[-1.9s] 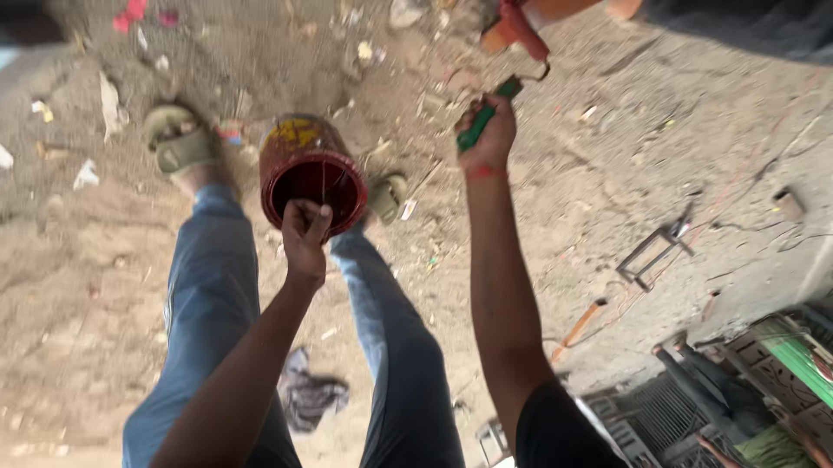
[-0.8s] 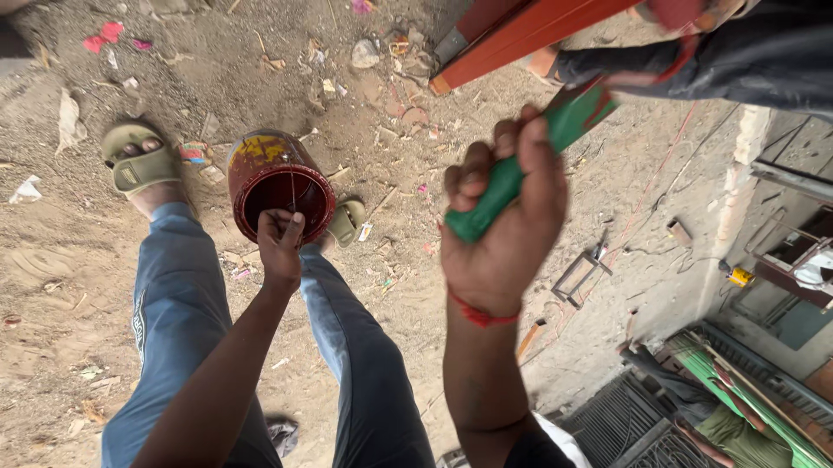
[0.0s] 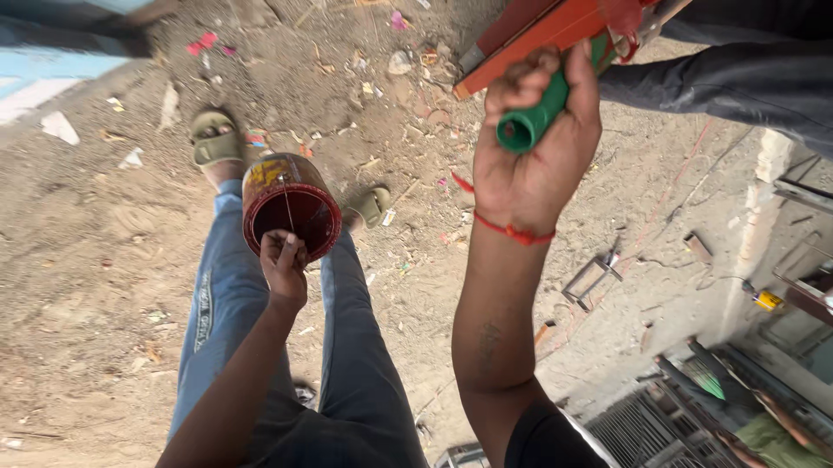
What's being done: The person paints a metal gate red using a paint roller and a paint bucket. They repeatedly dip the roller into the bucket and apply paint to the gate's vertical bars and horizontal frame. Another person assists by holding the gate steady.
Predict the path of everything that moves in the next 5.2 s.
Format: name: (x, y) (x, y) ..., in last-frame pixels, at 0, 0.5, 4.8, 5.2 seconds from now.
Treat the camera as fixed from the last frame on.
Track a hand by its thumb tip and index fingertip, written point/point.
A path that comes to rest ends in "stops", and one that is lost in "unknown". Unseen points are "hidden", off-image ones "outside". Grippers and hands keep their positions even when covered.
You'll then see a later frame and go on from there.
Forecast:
paint roller with green handle: (588, 62) (563, 131) (414, 97) (441, 206)
left hand: (292, 236)/(288, 238) (299, 232)/(292, 234) (269, 252)/(271, 254) (247, 229)/(258, 250)
right hand: (597, 48)/(563, 60) (558, 145)/(540, 136) (437, 59)/(414, 81) (430, 220)/(426, 222)

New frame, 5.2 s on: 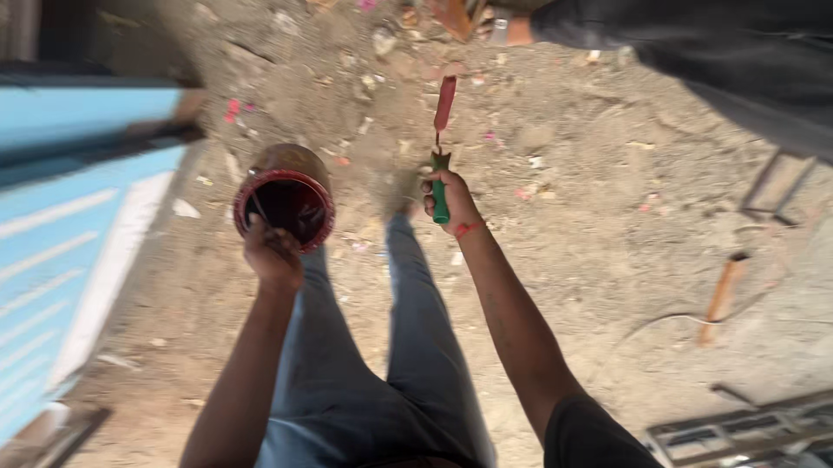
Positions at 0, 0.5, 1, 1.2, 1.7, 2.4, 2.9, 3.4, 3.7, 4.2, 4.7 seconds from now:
red paint bucket: (285, 199) (327, 194) (358, 215) (356, 203) (388, 190) (362, 188) (360, 200) (363, 197) (367, 207) (353, 188) (356, 194)
paint roller with green handle: (440, 153) (453, 156) (481, 81) (494, 45) (474, 26) (453, 12) (446, 16) outside outside outside outside
left hand: (247, 214)/(261, 230) (303, 209)/(318, 224) (372, 212)/(385, 217) (378, 203)/(390, 205) (392, 190)/(404, 190) (385, 193)/(393, 196) (376, 209)/(384, 214) (374, 210)/(384, 213) (377, 212)/(385, 218) (364, 208)/(374, 212) (366, 210)/(375, 215)
right hand: (432, 171)/(430, 175) (459, 177)/(455, 180) (476, 94)/(485, 97) (491, 69)/(499, 75) (479, 43)/(483, 47) (451, 30)/(474, 41) (448, 43)/(471, 37) (447, 10)/(471, 17) (444, 18)/(468, 22) (469, 6)/(494, 15) (453, 4)/(475, 4)

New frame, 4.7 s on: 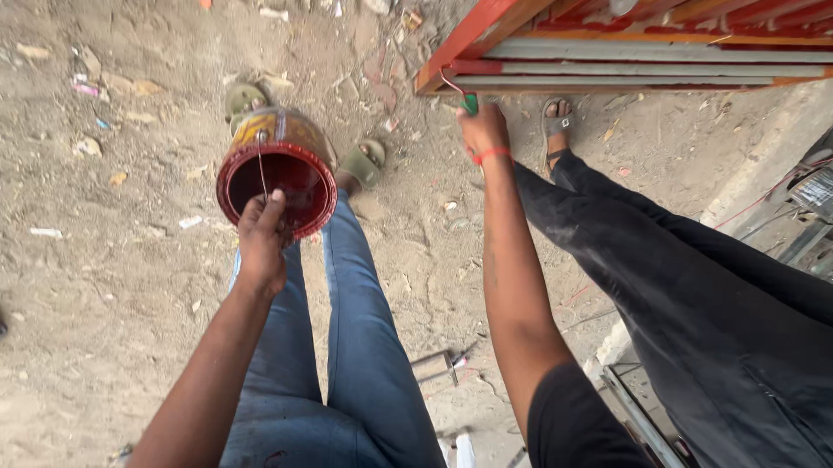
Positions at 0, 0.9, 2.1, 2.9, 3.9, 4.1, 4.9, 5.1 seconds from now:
red paint bucket: (277, 173) (279, 168) (273, 180) (259, 187) (263, 191) (257, 189) (264, 189) (265, 190)
paint roller with green handle: (469, 97) (461, 75) (447, 95) (478, 88) (458, 75) (475, 71) (484, 57) (475, 67)
left hand: (277, 196)/(279, 207) (268, 200)/(271, 212) (260, 199)/(260, 218) (243, 201)/(241, 224) (240, 209)/(237, 232) stops
right hand: (458, 107)/(468, 122) (449, 96)/(458, 88) (436, 109)/(445, 122) (465, 100)/(477, 92) (446, 90)/(459, 82) (461, 91)/(468, 85) (470, 85)/(475, 75) (458, 86)/(471, 82)

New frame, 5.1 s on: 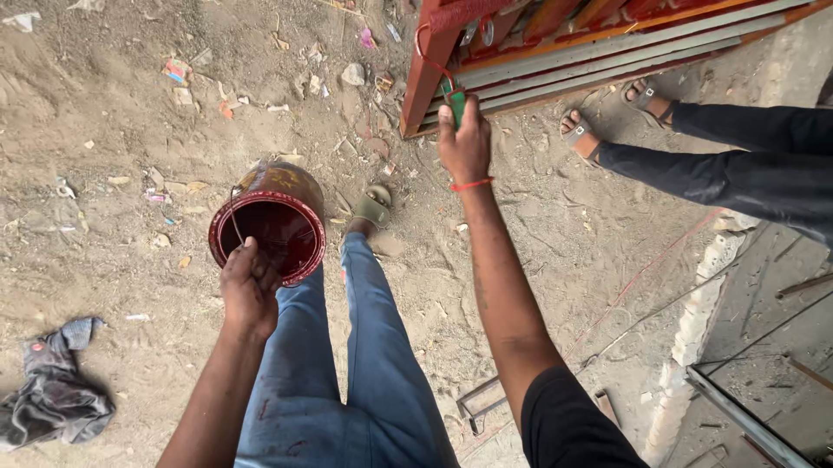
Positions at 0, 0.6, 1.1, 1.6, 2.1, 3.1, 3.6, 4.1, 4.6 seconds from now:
red paint bucket: (268, 224) (267, 227) (270, 227) (276, 237) (289, 229) (289, 222) (287, 221) (291, 235) (297, 233)
paint roller with green handle: (453, 88) (500, 96) (523, 130) (489, 100) (494, 87) (467, 92) (524, 80) (522, 83) (510, 92)
left hand: (247, 237)/(244, 261) (247, 239)/(246, 261) (249, 240)/(250, 260) (247, 245)/(248, 265) (259, 247)/(260, 267) (260, 241)/(260, 263) (263, 243)/(260, 266) (264, 252)/(262, 275) (270, 253)/(272, 277)
right hand: (440, 107)/(453, 103) (506, 122)/(529, 99) (524, 154)/(549, 123) (497, 118)/(521, 83) (477, 107)/(474, 105) (460, 114)/(468, 101) (543, 86)/(515, 79) (536, 100)/(512, 92) (523, 109)/(497, 110)

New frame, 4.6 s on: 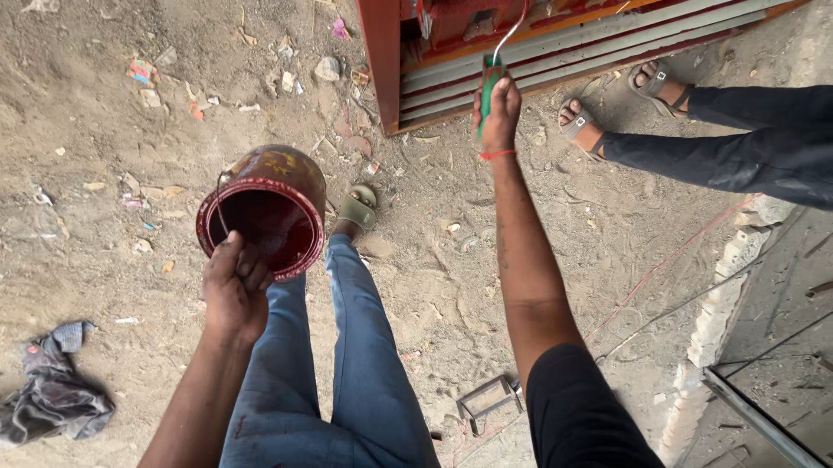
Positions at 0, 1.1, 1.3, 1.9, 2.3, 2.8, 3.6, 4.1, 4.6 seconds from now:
red paint bucket: (262, 213) (148, 235) (104, 221) outside (17, 160) outside outside outside outside
paint roller with green handle: (493, 65) (424, 72) (417, 90) (424, 80) (445, 63) (412, 65) (384, 61) (404, 82) (433, 96)
left hand: (234, 234)/(235, 258) (63, 240)/(87, 286) (35, 191)/(45, 241) outside outside outside outside outside outside
right hand: (506, 82)/(482, 86) (424, 96)/(393, 111) (414, 91)/(394, 112) (418, 71)/(383, 97) (437, 43)/(409, 69) (423, 72)/(388, 81) (392, 66)/(361, 76) (385, 97)/(399, 112) (410, 102)/(442, 109)

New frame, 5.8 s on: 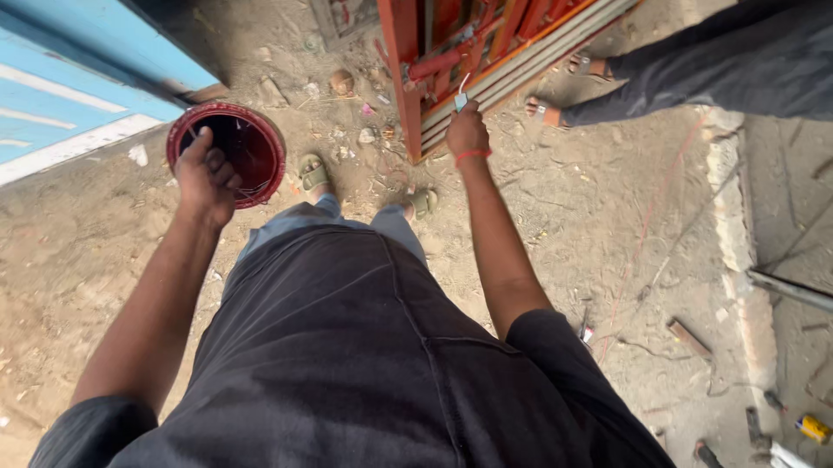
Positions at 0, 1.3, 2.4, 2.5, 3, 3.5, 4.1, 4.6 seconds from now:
red paint bucket: (226, 155) (220, 152) (215, 144) (216, 141) (214, 134) (216, 149) (192, 173) (209, 160)
paint roller with green handle: (461, 97) (471, 83) (396, 109) (393, 111) (404, 118) (502, 90) (523, 49) (528, 42)
left hand: (201, 130)/(201, 158) (192, 129)/(196, 156) (176, 120)/(182, 151) (173, 117)/(180, 145) (171, 107)/(176, 134) (165, 129)/(172, 159) (143, 157)/(151, 179) (144, 153)/(153, 175)
right hand: (454, 114)/(468, 113) (469, 98)/(481, 93) (402, 106)/(391, 116) (400, 103)/(386, 112) (411, 109)/(399, 115) (499, 80)/(483, 100) (521, 41)/(510, 54) (524, 37)/(510, 53)

